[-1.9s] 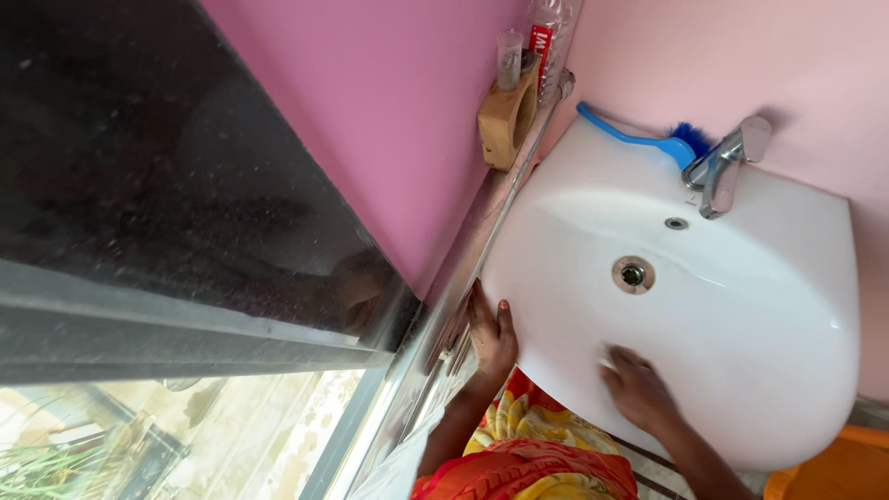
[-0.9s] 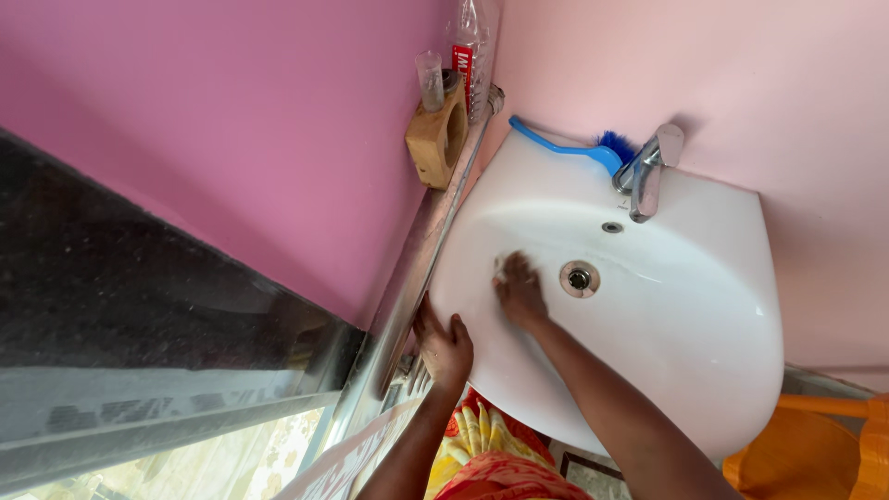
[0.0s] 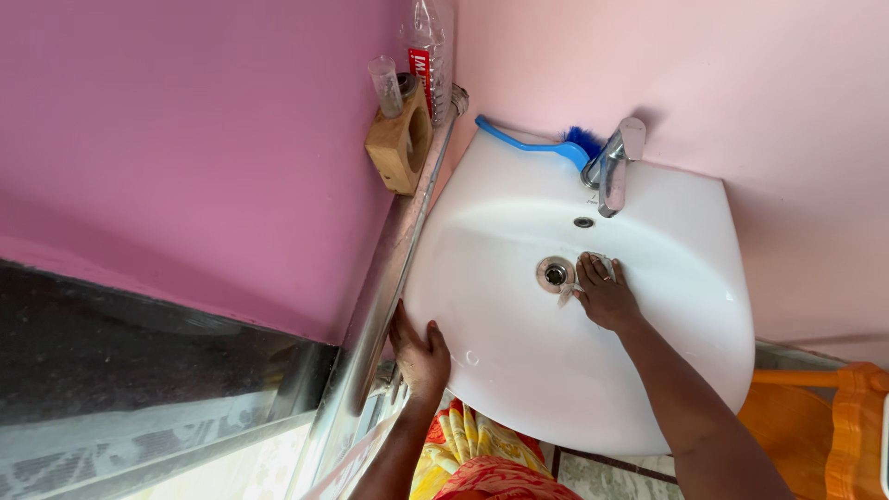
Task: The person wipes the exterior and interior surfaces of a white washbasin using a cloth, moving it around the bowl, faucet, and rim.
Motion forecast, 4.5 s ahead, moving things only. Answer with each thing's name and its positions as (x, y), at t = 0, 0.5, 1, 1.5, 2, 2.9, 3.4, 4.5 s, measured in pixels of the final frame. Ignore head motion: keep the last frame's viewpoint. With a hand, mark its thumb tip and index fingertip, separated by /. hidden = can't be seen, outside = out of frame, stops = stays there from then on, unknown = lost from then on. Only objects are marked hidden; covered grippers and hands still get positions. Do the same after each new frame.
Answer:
small off-white cloth: (581, 278) (521, 332) (459, 248) (593, 377) (737, 244) (710, 193) (738, 230) (635, 186)
left hand: (433, 324)/(397, 301) (433, 323)/(394, 302) (415, 316)/(396, 297) (436, 302)/(399, 283) (434, 305)/(403, 285) (428, 308)/(399, 289) (435, 306)/(410, 286) (716, 116)/(688, 97)
right hand: (576, 291)/(579, 262) (522, 349)/(519, 325) (442, 266)/(451, 237) (604, 402)/(598, 373) (722, 245)/(741, 219) (693, 201)/(712, 174) (741, 233)/(753, 216) (633, 183)/(625, 175)

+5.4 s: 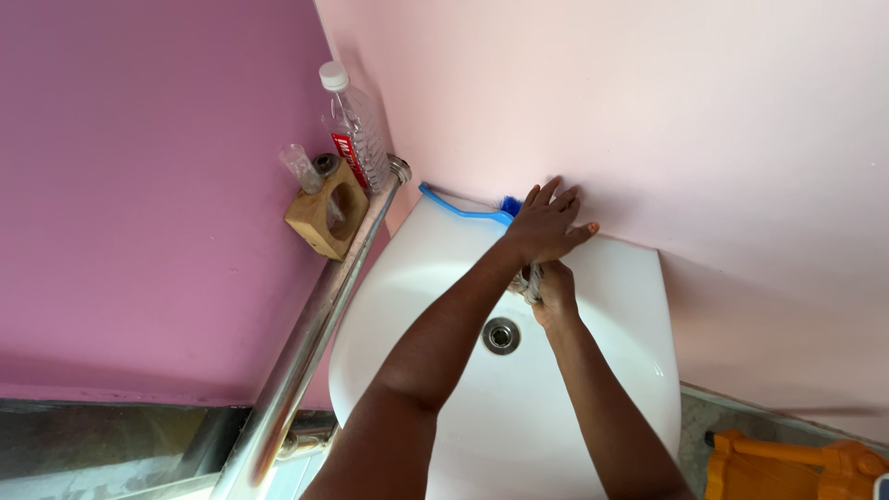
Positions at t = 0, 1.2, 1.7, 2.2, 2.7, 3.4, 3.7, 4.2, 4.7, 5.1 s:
small off-white cloth: (529, 282) (593, 251) (565, 289) (439, 269) (397, 442) (481, 418) (555, 425) (543, 439) (526, 437) (590, 442)
left hand: (595, 230)/(576, 200) (568, 232)/(567, 201) (434, 322)/(414, 289) (397, 370)/(372, 333) (371, 387)/(370, 343) outside/(693, 434) (668, 497)/(708, 420) (465, 416)/(457, 387) (450, 421)/(442, 394) (430, 405)/(424, 377)
right hand: (546, 254)/(534, 255) (576, 265)/(591, 242) (545, 309)/(554, 282) (427, 287)/(422, 265) (402, 477)/(386, 450) (454, 420)/(440, 399) (511, 391)/(496, 374) (540, 474)/(522, 452) (525, 472)/(518, 439) (570, 452)/(575, 437)

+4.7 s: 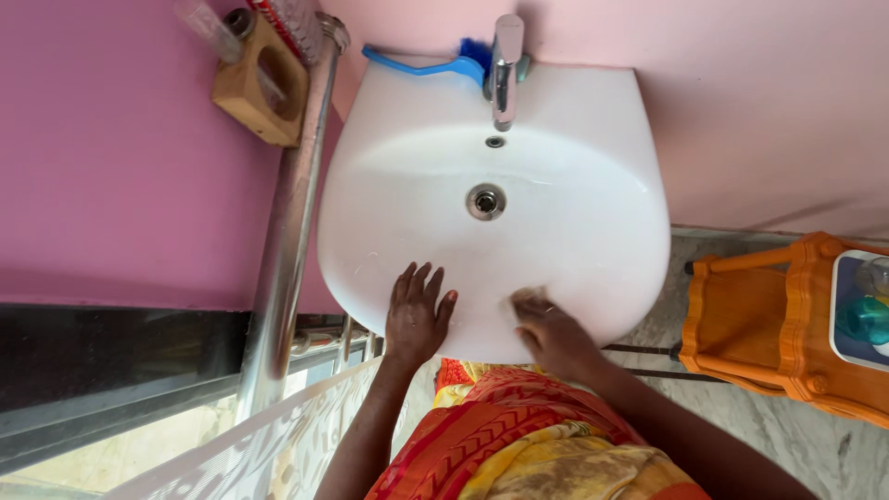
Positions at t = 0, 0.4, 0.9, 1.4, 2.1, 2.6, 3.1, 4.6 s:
small off-white cloth: (525, 301) (587, 295) (592, 299) (596, 290) (641, 194) (567, 120) (558, 131) (429, 301)
left hand: (453, 292)/(440, 269) (431, 278)/(421, 253) (438, 281)/(421, 262) (430, 280)/(412, 262) (420, 285)/(410, 274) (421, 287)/(414, 279) (426, 289)/(416, 279) (390, 290)/(388, 271)
right hand: (528, 331)/(518, 305) (569, 307)/(572, 295) (588, 312)/(584, 296) (593, 309)/(592, 290) (630, 206)/(646, 177) (550, 131)/(558, 104) (545, 150)/(550, 123) (448, 321)/(420, 311)

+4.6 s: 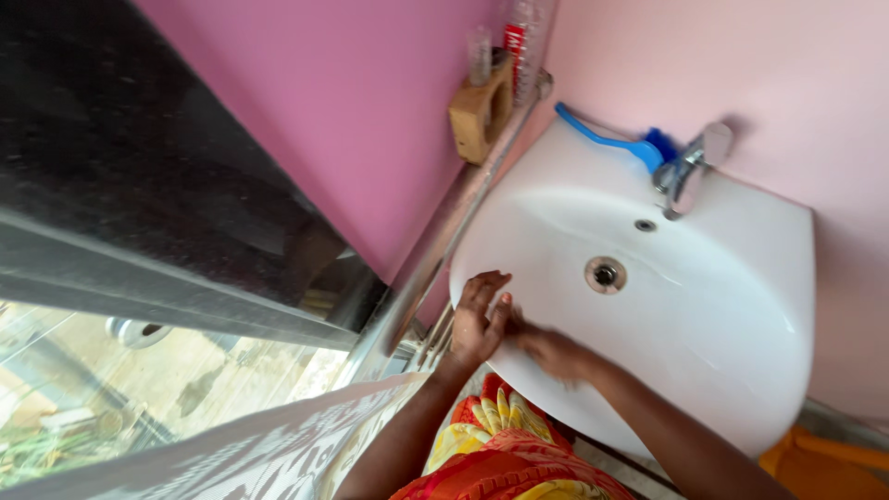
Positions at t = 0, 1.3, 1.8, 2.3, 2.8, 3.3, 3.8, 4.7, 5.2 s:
small off-white cloth: (511, 321) (554, 358) (759, 344) (741, 222) (755, 275) (734, 385) (740, 256) (551, 348) (568, 350)
left hand: (505, 296)/(506, 279) (508, 294)/(503, 281) (512, 290)/(507, 278) (512, 295)/(504, 285) (506, 293)/(502, 286) (513, 294)/(509, 287) (509, 294)/(506, 288) (496, 303)/(488, 280) (475, 307)/(469, 287)
right hand: (524, 347)/(499, 327) (549, 389)/(547, 355) (742, 359)/(763, 333) (718, 224)/(739, 203) (752, 278)/(789, 256) (741, 392)/(779, 381) (749, 242)/(786, 228) (534, 363)/(536, 349) (560, 365)/(571, 335)

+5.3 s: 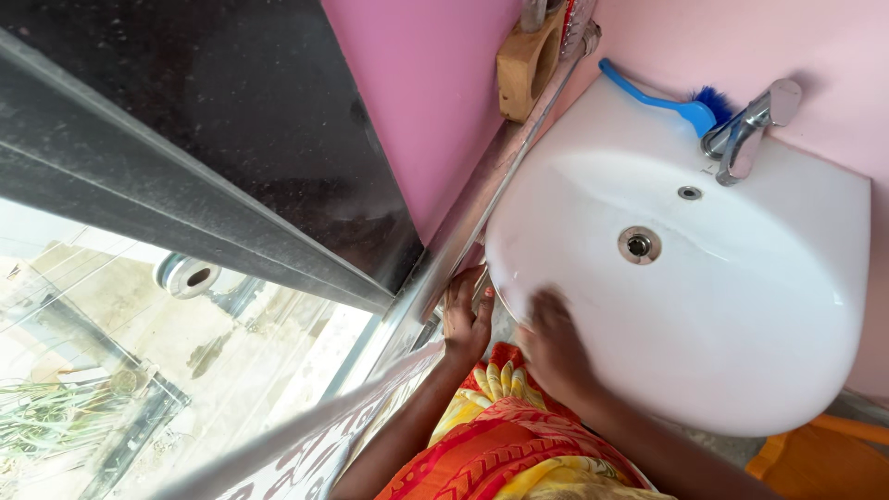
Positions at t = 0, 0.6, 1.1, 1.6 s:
small off-white cloth: (543, 304) (612, 343) (552, 267) (521, 277)
left hand: (489, 290)/(480, 269) (520, 285)/(477, 245) (492, 267)/(475, 240) (496, 271)/(471, 244)
right hand: (525, 332)/(536, 298) (604, 360)/(610, 330) (550, 284)/(556, 260) (521, 303)/(516, 271)

